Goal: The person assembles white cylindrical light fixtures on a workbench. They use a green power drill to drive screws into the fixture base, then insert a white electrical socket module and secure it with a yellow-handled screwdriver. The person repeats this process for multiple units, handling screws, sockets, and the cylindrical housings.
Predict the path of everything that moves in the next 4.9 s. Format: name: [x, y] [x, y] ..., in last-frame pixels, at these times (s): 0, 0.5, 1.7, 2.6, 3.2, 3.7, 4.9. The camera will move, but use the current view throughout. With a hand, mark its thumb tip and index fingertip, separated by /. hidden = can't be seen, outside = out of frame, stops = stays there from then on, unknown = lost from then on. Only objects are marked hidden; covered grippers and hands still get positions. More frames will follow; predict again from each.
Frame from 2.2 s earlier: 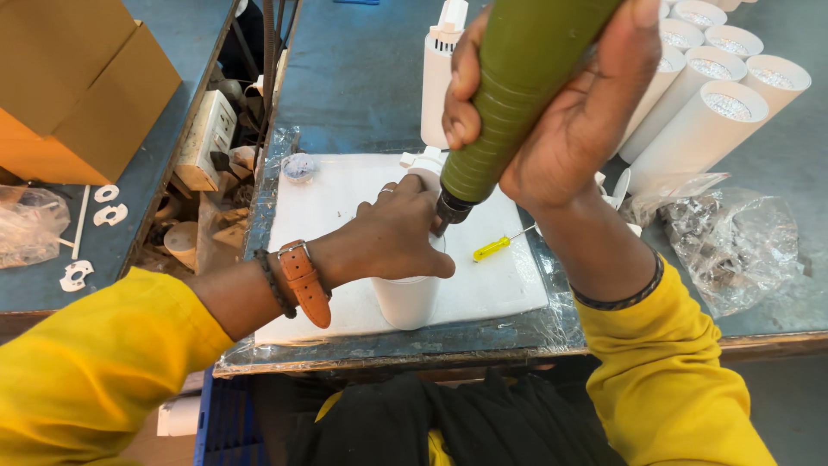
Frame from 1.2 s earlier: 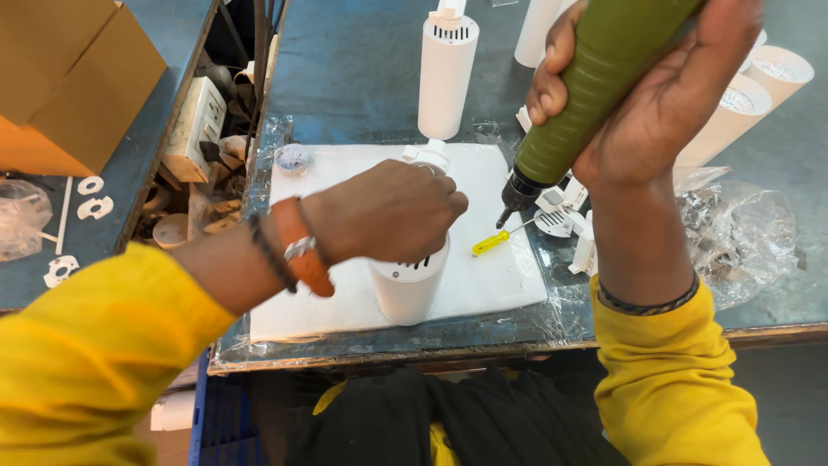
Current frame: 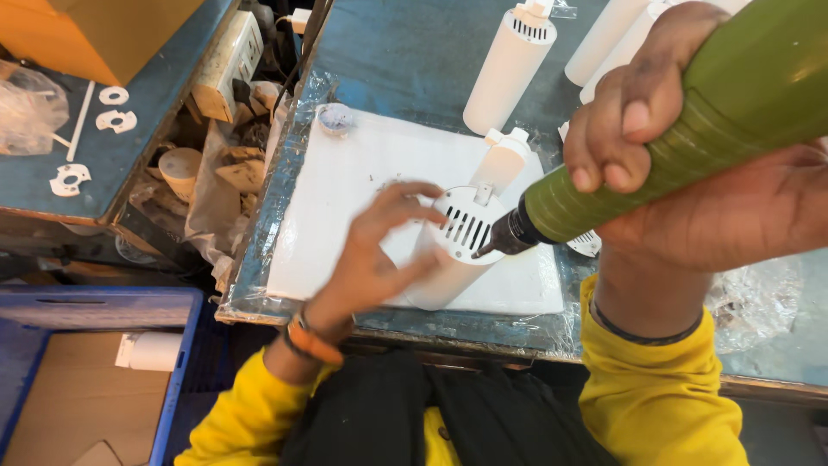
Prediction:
green power drill: [686, 136] [663, 119] [655, 92] [651, 76] [622, 79] [650, 49] hidden
white vented cap with track adapter: [468, 225] [466, 224] [469, 225] [470, 219] [468, 219] [476, 211] [498, 218]
left hand: [432, 247]/[432, 217] [468, 273]/[451, 246] [449, 230]/[460, 196] [517, 152]/[517, 136] [514, 150]/[515, 133] [515, 147]/[515, 131] [540, 152]/[526, 134]
right hand: outside/[679, 103] outside/[637, 75] outside/[619, 77] outside/[625, 56] outside/[590, 88] outside/[635, 56] [615, 214]/[610, 163]

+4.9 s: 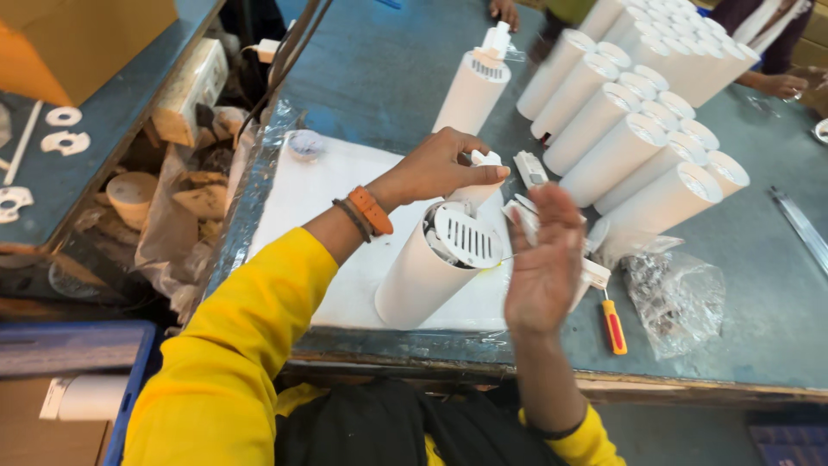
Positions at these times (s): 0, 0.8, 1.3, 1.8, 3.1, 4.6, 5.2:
white cylindrical housing: [424, 274] [424, 274] [424, 274] [424, 274] [493, 156] [432, 166] [432, 166]
white vented cap with track adapter: [467, 236] [479, 189] [466, 205] [476, 204] [670, 373] [475, 308] [454, 295]
white rectangular electrical module: hidden [440, 237] [440, 237] [440, 237] [573, 283] [475, 238] [452, 235]
small translucent yellow screwdriver: [486, 262] [486, 262] [486, 262] [486, 262] [486, 262] [486, 262] [526, 236]
small grey terminal cover: hidden hidden hidden hidden hidden [477, 255] [456, 257]
left hand: [504, 176]/[489, 159] [470, 164]/[451, 159] [468, 171]/[444, 158] [489, 125]/[468, 103] [515, 194]/[551, 171] [483, 207]/[494, 224] [460, 206]/[472, 218]
right hand: [572, 229]/[564, 185] [530, 194]/[502, 172] [470, 188]/[443, 179] [473, 165]/[439, 160] [710, 400]/[687, 374] [493, 321]/[483, 315] [529, 269]/[529, 251]

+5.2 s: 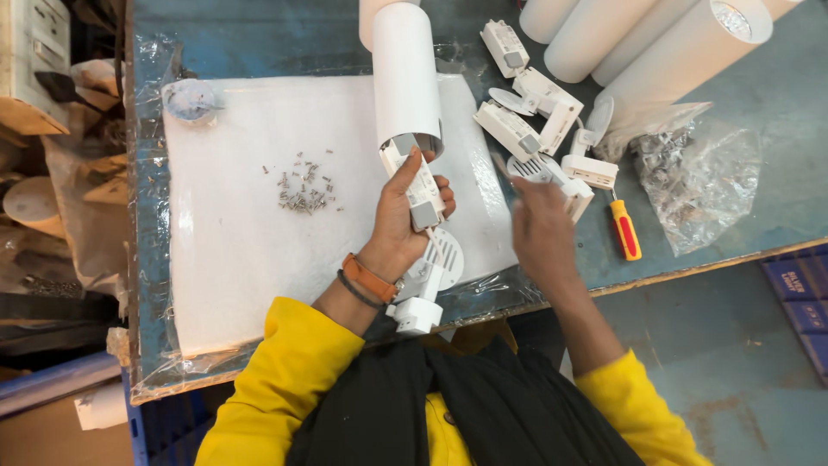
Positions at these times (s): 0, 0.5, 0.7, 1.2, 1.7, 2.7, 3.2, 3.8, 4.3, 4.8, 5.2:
white vented cap with track adapter: [433, 261] [438, 269] [438, 271] [440, 276] [456, 272] [479, 267] [476, 265] [468, 244] [471, 238] [467, 243] [406, 273]
white rectangular electrical module: [415, 185] [410, 189] [409, 194] [413, 190] [422, 178] [447, 173] [448, 178] [439, 157] [442, 155] [448, 159] [407, 194]
small translucent yellow screwdriver: [505, 172] [497, 214] [493, 232] [484, 279] [481, 251] [516, 249] hidden hidden hidden [492, 209] [497, 221]
small grey terminal cover: [424, 215] [426, 220] [425, 222] [431, 216] [446, 208] [467, 205] [462, 207] [449, 180] [449, 180] [463, 190] [476, 200]
left hand: [411, 150]/[434, 157] [398, 163]/[422, 156] [392, 163]/[418, 155] [398, 171]/[410, 172] [406, 165]/[424, 165] [421, 158]/[463, 169] [424, 162]/[472, 181] [413, 147]/[455, 153] [422, 139]/[458, 146] [430, 137]/[454, 142] [405, 181]/[413, 179]
right hand: [517, 206]/[514, 183] [474, 284]/[458, 247] [472, 279]/[456, 244] [462, 269]/[455, 244] [470, 255]/[463, 231] [490, 241]/[482, 219] [483, 241]/[473, 218] [477, 208]/[467, 196] [480, 206]/[468, 192] [461, 208]/[465, 181] [468, 202]/[476, 185]

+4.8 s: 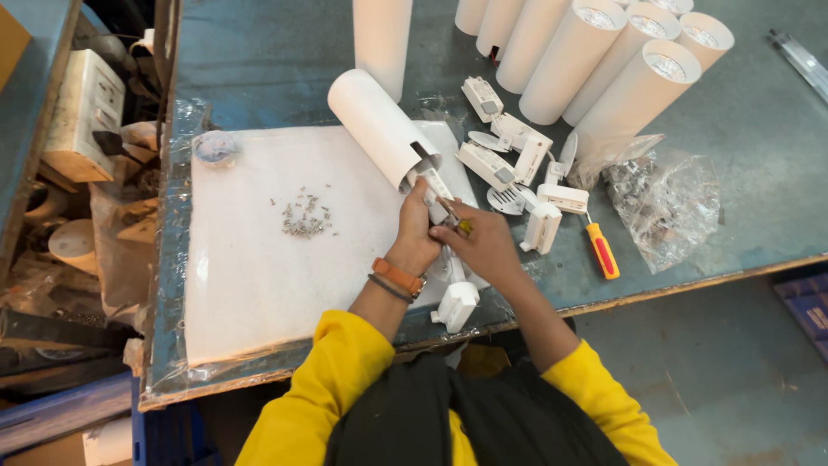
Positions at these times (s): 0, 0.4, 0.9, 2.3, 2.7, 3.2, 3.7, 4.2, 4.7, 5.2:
white vented cap with track adapter: [453, 269] [394, 293] [386, 298] hidden [267, 327] [269, 328] [269, 327] [282, 366] [287, 392] [295, 388]
white rectangular electrical module: [435, 194] [396, 223] [392, 225] [312, 271] [311, 275] [307, 281] [307, 277] [313, 270] stops
small translucent yellow screwdriver: [461, 225] [472, 237] [453, 233] [399, 237] [384, 251] [316, 264] [318, 278] [311, 276] [319, 263] [316, 265]
small grey terminal cover: [446, 218] [457, 224] hidden hidden hidden [482, 240] stops
left hand: [418, 174]/[439, 179] [393, 209]/[401, 209] [390, 258]/[370, 226] [293, 328]/[301, 330] [301, 317]/[297, 324] [302, 316]/[296, 329] [304, 316]/[300, 327] [313, 315]/[297, 325] [302, 308]/[295, 323] [317, 311]/[307, 329]
right hand: [441, 232]/[445, 209] [449, 228]/[456, 213] [449, 223]/[430, 198] [390, 252]/[393, 206] [376, 266]/[376, 231] [314, 283]/[299, 246] [317, 291]/[304, 268] [311, 291]/[296, 268] [313, 281]/[305, 252] [311, 283]/[301, 256]

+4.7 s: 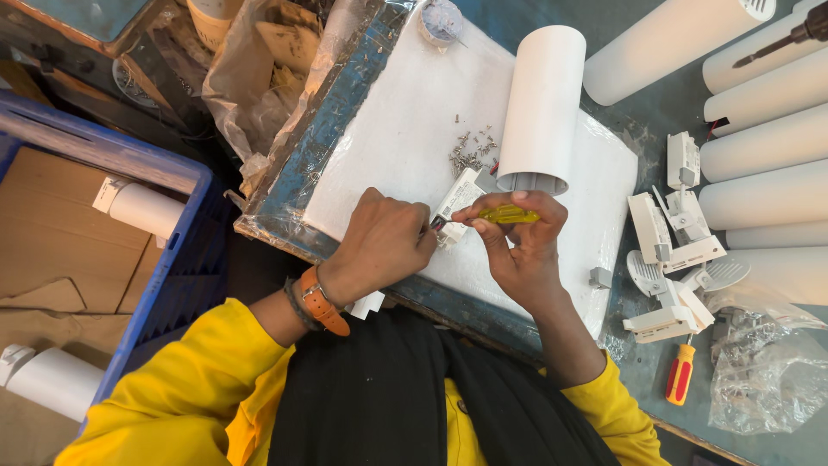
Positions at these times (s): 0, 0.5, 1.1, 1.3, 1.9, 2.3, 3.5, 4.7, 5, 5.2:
white vented cap with track adapter: [370, 298] [377, 298] [382, 259] [382, 260] [379, 269] [360, 306] hidden [375, 304] stops
small translucent yellow screwdriver: [507, 215] [500, 213] [515, 208] [507, 208] [483, 218] [488, 209] [456, 213] [571, 171] [573, 181] [563, 185]
left hand: [431, 232]/[414, 240] [440, 244]/[418, 252] [423, 250]/[406, 242] [424, 248]/[407, 242] [427, 251]/[406, 246] [419, 245]/[414, 241] [421, 248]/[414, 242] [434, 229]/[424, 227] [437, 231]/[427, 229] [435, 238]/[428, 234]
right hand: [477, 223]/[513, 198] [471, 222]/[502, 197] [482, 219]/[523, 192] [475, 222]/[512, 192] [460, 226]/[481, 199] [463, 217]/[493, 189] [430, 237]/[433, 237] [541, 188]/[562, 156] [535, 200]/[603, 141] [522, 202]/[585, 150]

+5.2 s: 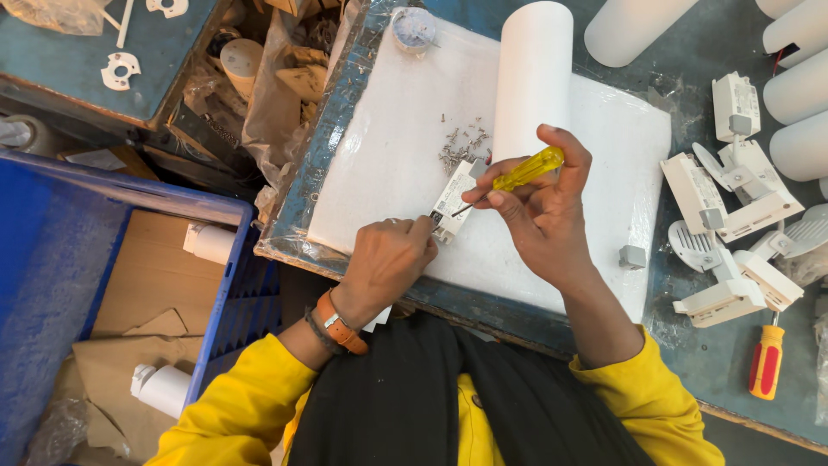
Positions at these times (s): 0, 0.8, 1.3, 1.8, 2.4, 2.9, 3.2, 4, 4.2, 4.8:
white vented cap with track adapter: [379, 315] [378, 315] [379, 314] [375, 311] [374, 306] [374, 308] [378, 308] [380, 312] [382, 314] [389, 279]
small translucent yellow screwdriver: [527, 171] [476, 193] [460, 200] [461, 196] [494, 177] [490, 181] [488, 187] [475, 193] [476, 192] [536, 189]
right hand: [491, 195]/[540, 131] [460, 210]/[467, 168] [451, 211]/[449, 184] [451, 209]/[452, 179] [475, 196]/[492, 156] [471, 199]/[488, 159] [471, 202]/[487, 166] [464, 207]/[473, 177] [462, 209]/[475, 175] [513, 207]/[542, 170]

